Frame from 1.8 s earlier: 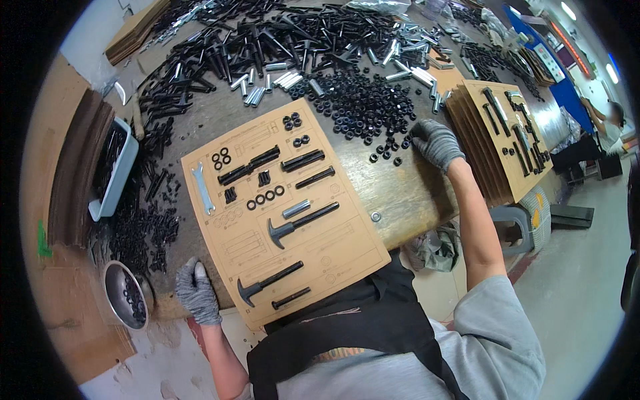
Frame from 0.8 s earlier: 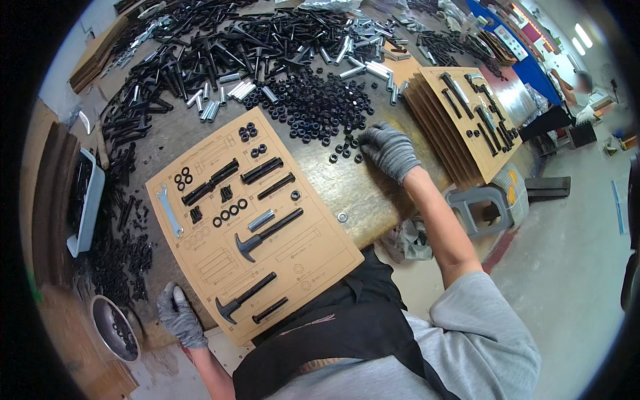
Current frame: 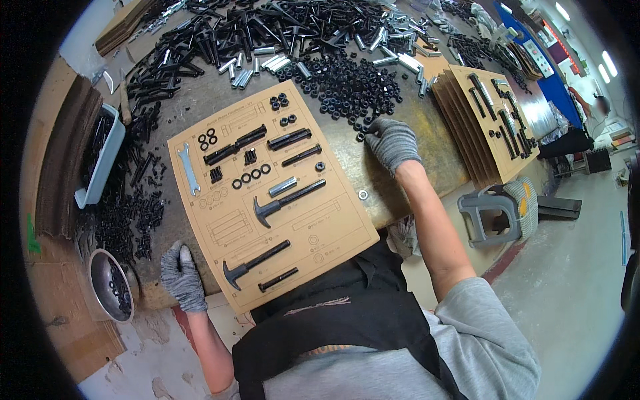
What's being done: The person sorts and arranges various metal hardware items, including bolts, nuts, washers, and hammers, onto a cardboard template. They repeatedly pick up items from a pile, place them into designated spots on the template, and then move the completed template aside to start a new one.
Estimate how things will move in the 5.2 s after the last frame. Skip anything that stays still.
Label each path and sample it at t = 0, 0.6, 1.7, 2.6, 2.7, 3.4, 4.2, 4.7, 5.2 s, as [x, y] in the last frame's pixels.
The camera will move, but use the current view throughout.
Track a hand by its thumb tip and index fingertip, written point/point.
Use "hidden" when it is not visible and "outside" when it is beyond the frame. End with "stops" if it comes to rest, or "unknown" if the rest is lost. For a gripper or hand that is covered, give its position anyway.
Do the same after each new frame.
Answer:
left hand: [183, 250]/[180, 244] [185, 248]/[181, 242] [176, 236]/[176, 229] [352, 138]/[348, 131] [348, 129]/[346, 123] [293, 146]/[289, 137] [215, 202]/[211, 194] [171, 236]/[169, 229] [182, 264]/[178, 262]
right hand: [370, 137]/[374, 128] [329, 235]/[330, 225] [385, 142]/[391, 133] [378, 134]/[387, 130] [381, 135]/[389, 132] [376, 148]/[380, 142] [228, 194]/[230, 185] [291, 131]/[291, 127] [390, 61]/[388, 57]

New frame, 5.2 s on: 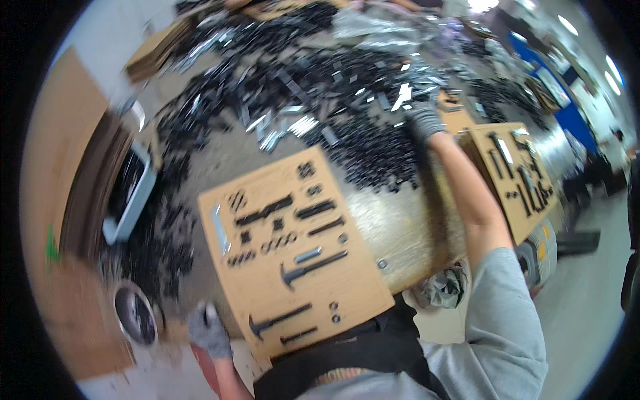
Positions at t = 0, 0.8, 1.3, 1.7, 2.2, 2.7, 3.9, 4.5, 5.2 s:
left hand: [209, 308]/[204, 305] [216, 302]/[211, 299] [217, 304]/[212, 299] [164, 260]/[162, 255] [141, 195]/[137, 189] [133, 169]/[133, 162] [280, 292]/[281, 283] [251, 342]/[241, 330] [222, 319]/[215, 309]
right hand: [412, 119]/[410, 114] [294, 303]/[293, 301] [290, 306]/[288, 302] [290, 306]/[287, 298] [398, 237]/[398, 232] [392, 234]/[393, 230] [361, 278]/[361, 265] [359, 211]/[355, 199] [245, 203]/[245, 194]

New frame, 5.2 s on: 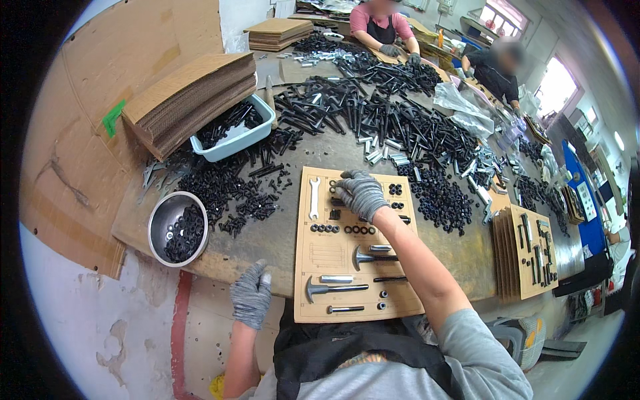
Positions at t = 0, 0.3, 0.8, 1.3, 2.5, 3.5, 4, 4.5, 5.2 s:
cardboard template with hardware: [356, 245] [356, 245] [356, 245] [358, 246] [357, 251] [367, 251] [446, 218] [526, 226] [537, 251]
black hex nut: [410, 244] [410, 244] [410, 244] [408, 245] [405, 261] [420, 266] [491, 246] [535, 260] [539, 280]
black hex nut: [383, 294] [383, 294] [383, 294] [384, 293] [373, 306] [385, 310] [469, 282] [520, 260] [524, 258]
black hex nut: [381, 306] [381, 306] [381, 306] [382, 306] [369, 317] [380, 322] [467, 295] [517, 263] [519, 256]
pair of black nuts: [318, 228] [318, 228] [318, 228] [316, 227] [314, 229] [326, 225] [427, 171] [530, 188] [550, 220]
pair of black nuts: [332, 229] [332, 229] [332, 229] [331, 229] [327, 233] [340, 229] [435, 181] [532, 197] [549, 228]
silver metal sleeve: [336, 279] [336, 279] [336, 279] [333, 280] [321, 283] [326, 282] [420, 230] [520, 213] [536, 226]
long black bolt: [391, 279] [391, 279] [391, 279] [393, 278] [383, 292] [390, 295] [460, 268] [521, 260] [528, 266]
left hand: [267, 274]/[263, 263] [264, 264]/[262, 256] [263, 265]/[261, 255] [285, 321]/[284, 316] [270, 312]/[268, 309] [273, 310]/[268, 297] [338, 244]/[328, 223] [480, 193]/[470, 184] [510, 194]/[510, 191]
right hand: [339, 190]/[340, 185] [337, 195]/[337, 190] [339, 193]/[338, 188] [406, 180]/[403, 176] [412, 193]/[409, 194] [414, 221]/[412, 209] [480, 207]/[478, 195] [545, 246]/[545, 240] [556, 280]/[557, 279]

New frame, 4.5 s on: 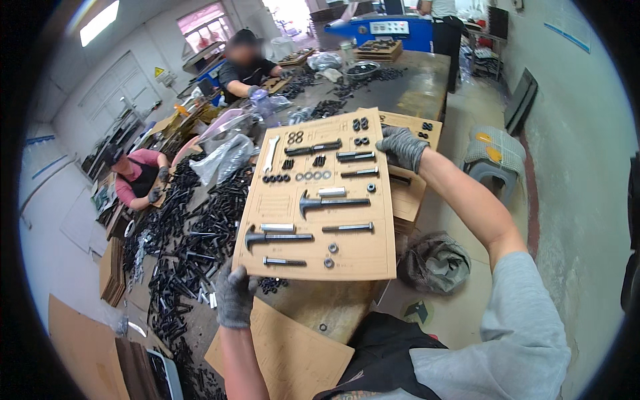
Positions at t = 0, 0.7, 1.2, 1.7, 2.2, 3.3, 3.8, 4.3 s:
cardboard template with hardware: [318, 195] [380, 154] [380, 156] [378, 161] [369, 159] stops
empty cardboard template: [285, 355] [285, 355] [285, 355] [285, 355] [285, 355] [294, 319] [302, 324] [302, 324]
black hex nut: [371, 188] [419, 156] [415, 163] [416, 165] hidden hidden hidden hidden
black hex nut: [333, 249] [372, 186] [371, 188] [373, 190] hidden hidden hidden hidden
black hex nut: [329, 263] [364, 195] [363, 197] [365, 198] hidden hidden hidden hidden
pair of black nuts: [270, 179] [348, 124] [348, 131] [349, 133] hidden hidden hidden hidden
pair of black nuts: [283, 178] [359, 127] [359, 134] [359, 136] hidden hidden hidden hidden
silver metal sleeve: [277, 228] [342, 155] [342, 159] [342, 161] hidden hidden hidden hidden
long black bolt: [348, 228] [390, 176] [388, 180] [390, 180] [391, 174] hidden hidden hidden
left hand: [241, 269]/[245, 252] [297, 172]/[298, 165] [299, 176]/[300, 170] [302, 179]/[302, 173] [252, 265]/[254, 258] [231, 359]/[223, 352] [232, 357]/[225, 350] [208, 388]/[202, 385]
right hand: [374, 145]/[369, 139] [433, 126]/[434, 123] [430, 134]/[429, 131] [429, 138]/[432, 140] [423, 174]/[419, 168] [340, 317]/[335, 294] [358, 317]/[352, 302] [349, 321]/[343, 307]

